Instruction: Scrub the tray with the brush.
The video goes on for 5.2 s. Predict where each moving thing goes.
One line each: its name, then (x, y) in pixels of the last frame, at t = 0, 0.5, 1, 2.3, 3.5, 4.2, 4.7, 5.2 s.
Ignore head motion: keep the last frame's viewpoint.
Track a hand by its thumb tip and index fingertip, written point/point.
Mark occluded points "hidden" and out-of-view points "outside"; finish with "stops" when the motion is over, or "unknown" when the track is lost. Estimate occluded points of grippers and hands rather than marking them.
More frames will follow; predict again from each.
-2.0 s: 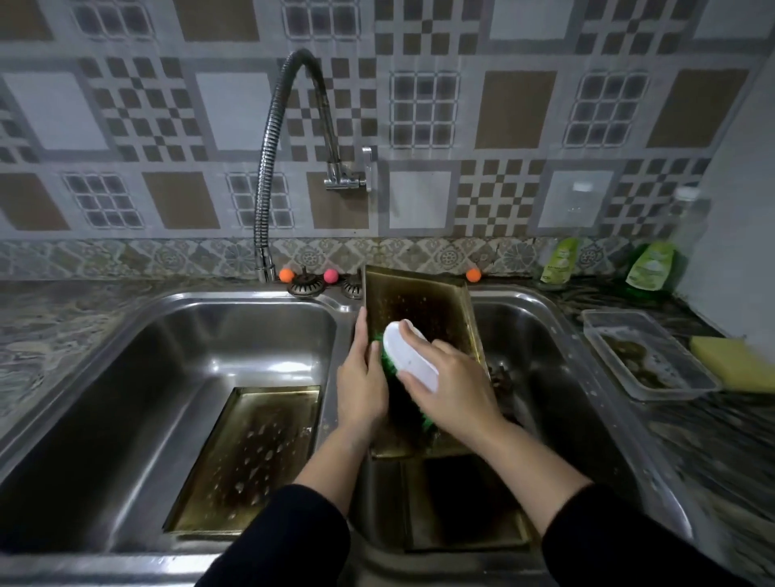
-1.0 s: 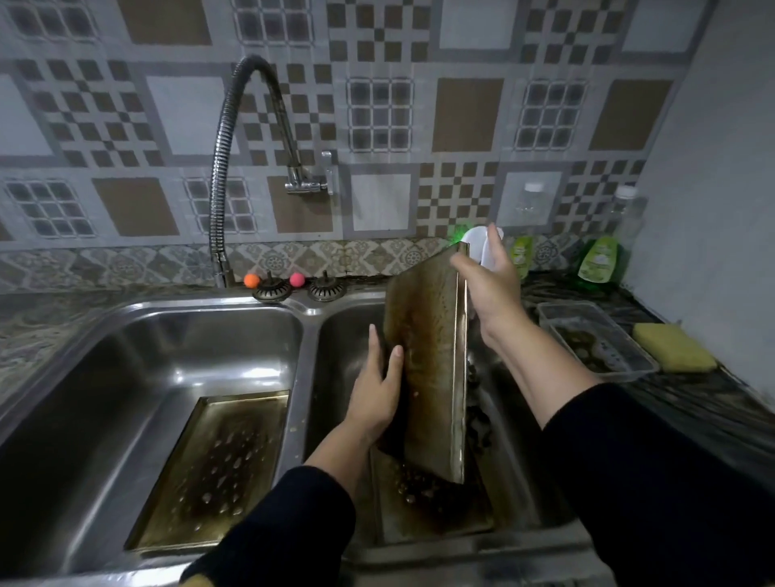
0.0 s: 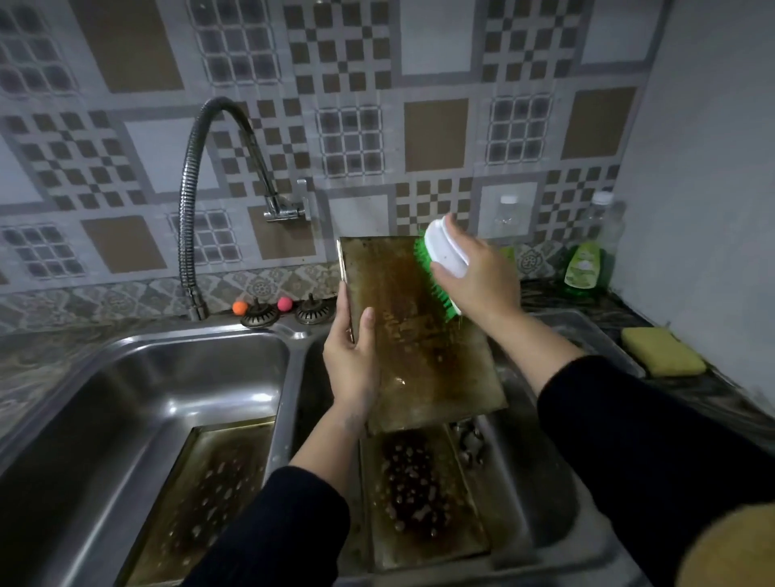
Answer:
white scrub brush with green bristles: (443, 261) (410, 273) (386, 282) (363, 232) (314, 407) (448, 402) (570, 333) (555, 342)
stained metal baking tray: (418, 333) (424, 343) (420, 348) (304, 372) (200, 498) (204, 490) stops
left hand: (369, 309)/(341, 280) (372, 312)/(357, 282) (367, 315)/(356, 287) (281, 344)/(255, 311) (186, 493)/(175, 451) (327, 396)/(341, 387) unknown
right hand: (435, 257)/(450, 208) (401, 270)/(419, 221) (377, 276)/(390, 224) (357, 236)/(380, 197) (299, 401)/(313, 348) (420, 399)/(423, 347) (548, 326)/(552, 287) (545, 339)/(552, 304)

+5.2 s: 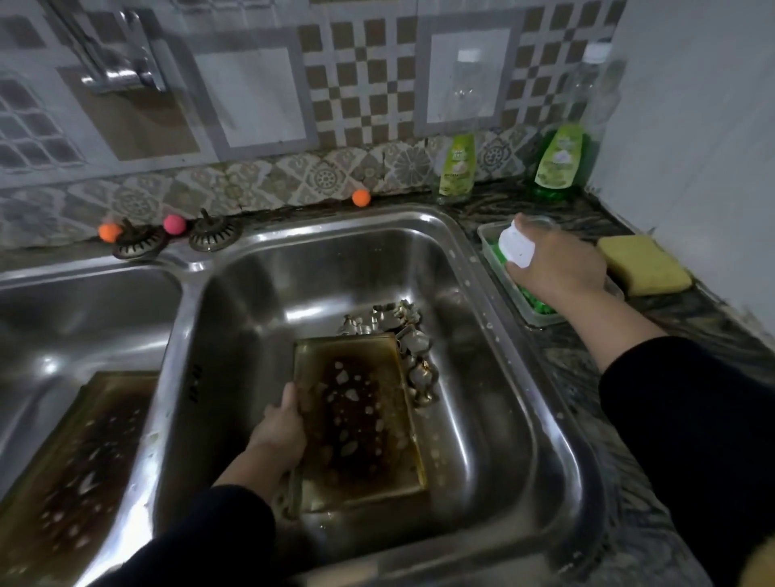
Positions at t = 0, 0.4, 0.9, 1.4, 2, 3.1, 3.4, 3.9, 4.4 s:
white scrub brush with green bristles: (519, 260) (530, 261) (363, 306) (340, 243) (287, 316) (253, 319) (322, 151) (366, 95) (360, 232)
stained metal baking tray: (355, 420) (350, 407) (331, 338) (314, 302) (294, 281) (266, 274) (317, 289) (334, 284) (274, 266)
left hand: (309, 414)/(304, 390) (296, 388)/(279, 347) (254, 331)/(232, 287) (223, 296)/(196, 247) (213, 280)/(184, 235) (180, 280)/(142, 221) (263, 314)/(227, 220) (256, 263)/(216, 237) (196, 244)/(140, 211)
right hand: (507, 257)/(519, 211) (511, 254)/(525, 206) (346, 308)/(355, 241) (327, 234)/(344, 175) (278, 321)/(283, 246) (240, 324)/(256, 242) (224, 172)/(285, 82) (351, 121)/(370, 58) (339, 253)/(362, 144)

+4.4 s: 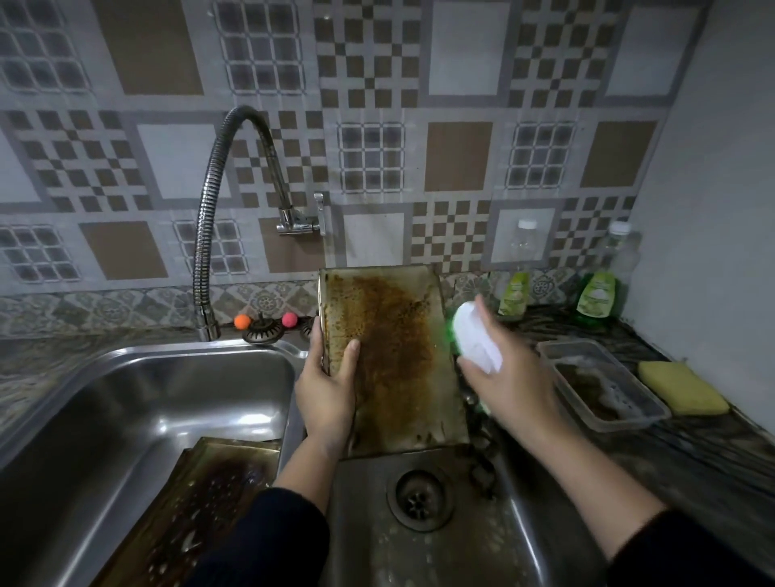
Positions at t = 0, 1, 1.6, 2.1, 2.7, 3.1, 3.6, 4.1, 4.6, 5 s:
white scrub brush with green bristles: (476, 343) (432, 379) (414, 383) (421, 394) (415, 338) (466, 261) (362, 291) (333, 383) (351, 432) (421, 481)
stained metal baking tray: (390, 359) (397, 341) (423, 341) (411, 354) (380, 366) (392, 354) (287, 432) (192, 513) (188, 539) (183, 537)
left hand: (356, 340)/(319, 314) (352, 325)/(334, 297) (365, 329)/(351, 299) (357, 342)/(341, 312) (356, 352)/(335, 312) (404, 372)/(400, 316) (265, 391)/(248, 356) (162, 489)/(148, 448) (156, 524)/(152, 494) (261, 429)/(268, 405)
right hand: (457, 355)/(484, 289) (419, 391)/(441, 325) (396, 406)/(414, 338) (403, 412)/(426, 347) (392, 322)/(430, 278) (429, 263)/(445, 235) (357, 295)/(370, 260) (319, 386)/(335, 326) (343, 454)/(345, 383) (399, 485)/(409, 419)

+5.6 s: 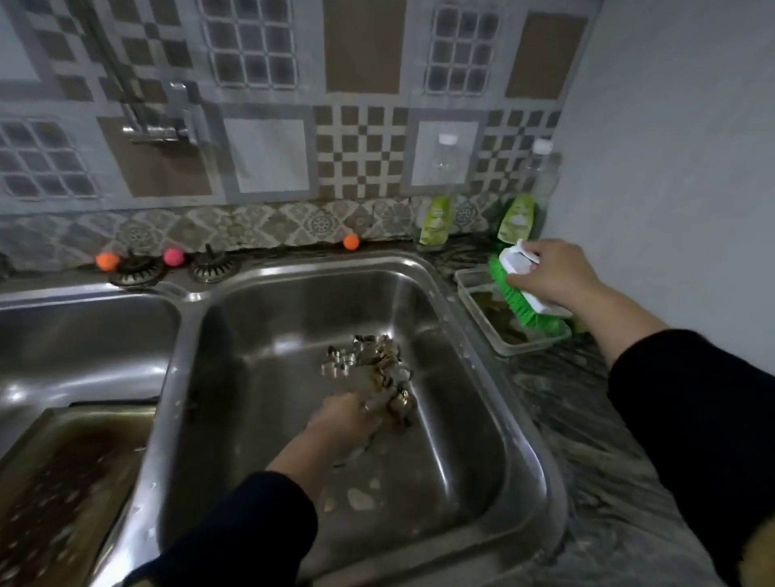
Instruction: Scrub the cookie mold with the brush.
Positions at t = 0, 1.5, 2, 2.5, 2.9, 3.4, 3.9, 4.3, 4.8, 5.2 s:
white scrub brush with green bristles: (527, 287) (340, 343) (330, 361) (335, 352) (345, 348) (337, 336) (304, 357) (328, 361) (505, 290) (501, 305)
small metal cookie mold: (402, 405) (323, 376) (290, 345) (303, 348) (310, 350) (267, 359) (47, 492) (38, 510) (26, 535) (26, 535)
left hand: (380, 419)/(368, 403) (323, 373)/(328, 347) (302, 346)/(325, 336) (311, 336)/(333, 333) (321, 341)/(333, 334) (297, 360)/(276, 326) (82, 496)/(81, 467) (103, 453)/(92, 435) (332, 367)/(328, 363) (400, 388)/(386, 378)
right hand: (504, 278)/(520, 242) (328, 347)/(329, 289) (316, 369)/(318, 304) (325, 366)/(318, 301) (333, 357)/(331, 293) (324, 339)/(324, 277) (294, 363)/(283, 303) (318, 375)/(311, 313) (483, 289)/(490, 240) (485, 300)/(492, 262)

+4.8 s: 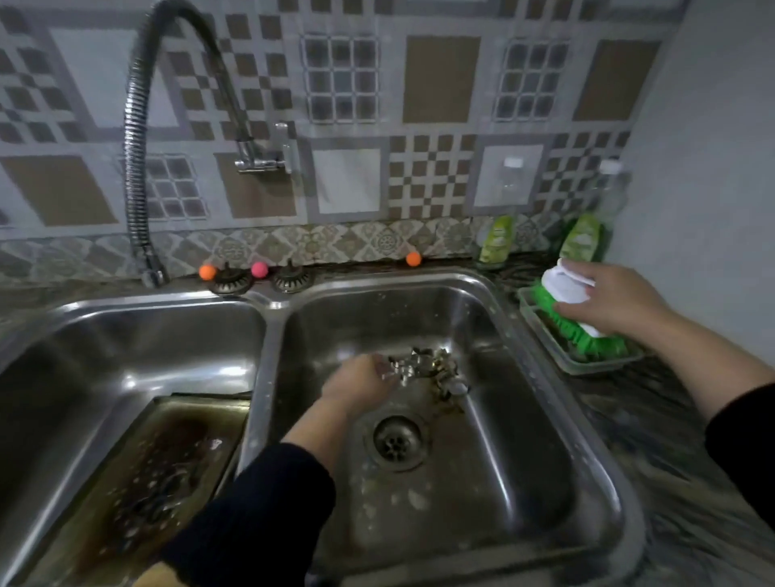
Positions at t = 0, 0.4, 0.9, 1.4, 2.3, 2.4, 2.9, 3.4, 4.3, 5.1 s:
white scrub brush with green bristles: (573, 309) (565, 324) (556, 320) (560, 307) (411, 367) (418, 354) (414, 374) (402, 376) (376, 366) (584, 310)
small metal cookie mold: (453, 386) (453, 386) (457, 391) (429, 358) (373, 380) (385, 376) (377, 355) (369, 357) (170, 466) (151, 500)
left hand: (400, 375)/(394, 372) (459, 401)/(444, 391) (467, 396)/(455, 374) (449, 366)/(431, 339) (399, 394)/(383, 350) (410, 390)/(395, 349) (384, 363)/(398, 352) (378, 357)/(388, 352) (172, 509)/(165, 470) (394, 376)/(391, 359)
right hand: (551, 307)/(557, 260) (549, 319)/(555, 281) (547, 319)/(554, 280) (547, 305)/(555, 261) (398, 368)/(397, 314) (404, 349)/(413, 300) (403, 383)/(397, 322) (388, 385)/(381, 323) (368, 379)/(357, 319) (563, 310)/(565, 264)

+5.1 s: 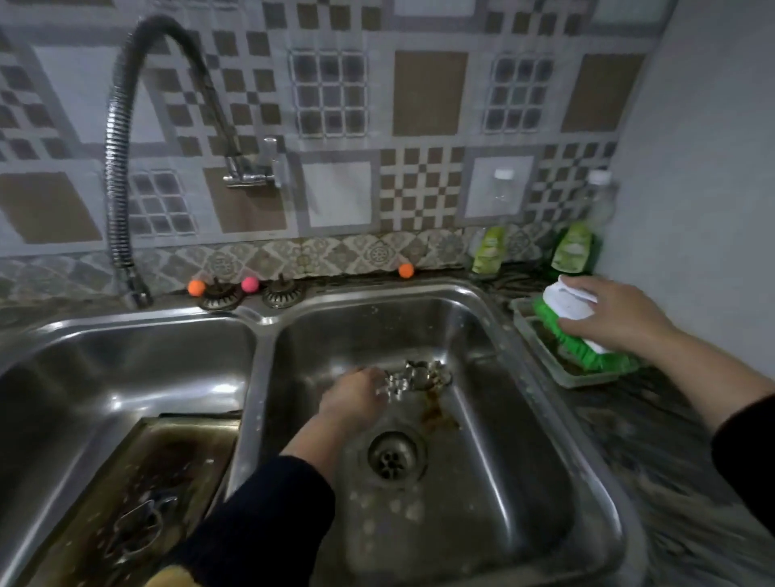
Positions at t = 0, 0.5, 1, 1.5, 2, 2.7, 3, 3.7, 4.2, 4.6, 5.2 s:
white scrub brush with green bristles: (578, 322) (552, 330) (549, 329) (548, 320) (463, 358) (454, 376) (440, 365) (439, 401) (441, 393) (435, 392) (411, 391)
small metal cookie mold: (436, 375) (436, 375) (438, 382) (437, 401) (422, 367) (408, 372) (408, 385) (399, 392) (405, 376) (401, 371) (344, 390)
left hand: (388, 392)/(385, 374) (454, 389)/(441, 359) (447, 388)/(444, 378) (438, 387)/(441, 394) (424, 343)/(432, 350) (426, 385)/(415, 345) (429, 401)/(424, 379) (419, 408)/(412, 375) (414, 391)/(419, 371) (415, 385)/(420, 369) (355, 402)/(336, 367)
right hand: (557, 322)/(558, 276) (542, 331)/(548, 290) (542, 329)/(548, 289) (538, 325)/(542, 279) (451, 358)/(464, 308) (444, 371)/(450, 315) (430, 374)/(435, 311) (430, 405)/(436, 345) (430, 388)/(442, 331) (423, 398)/(427, 337) (403, 404)/(395, 339)

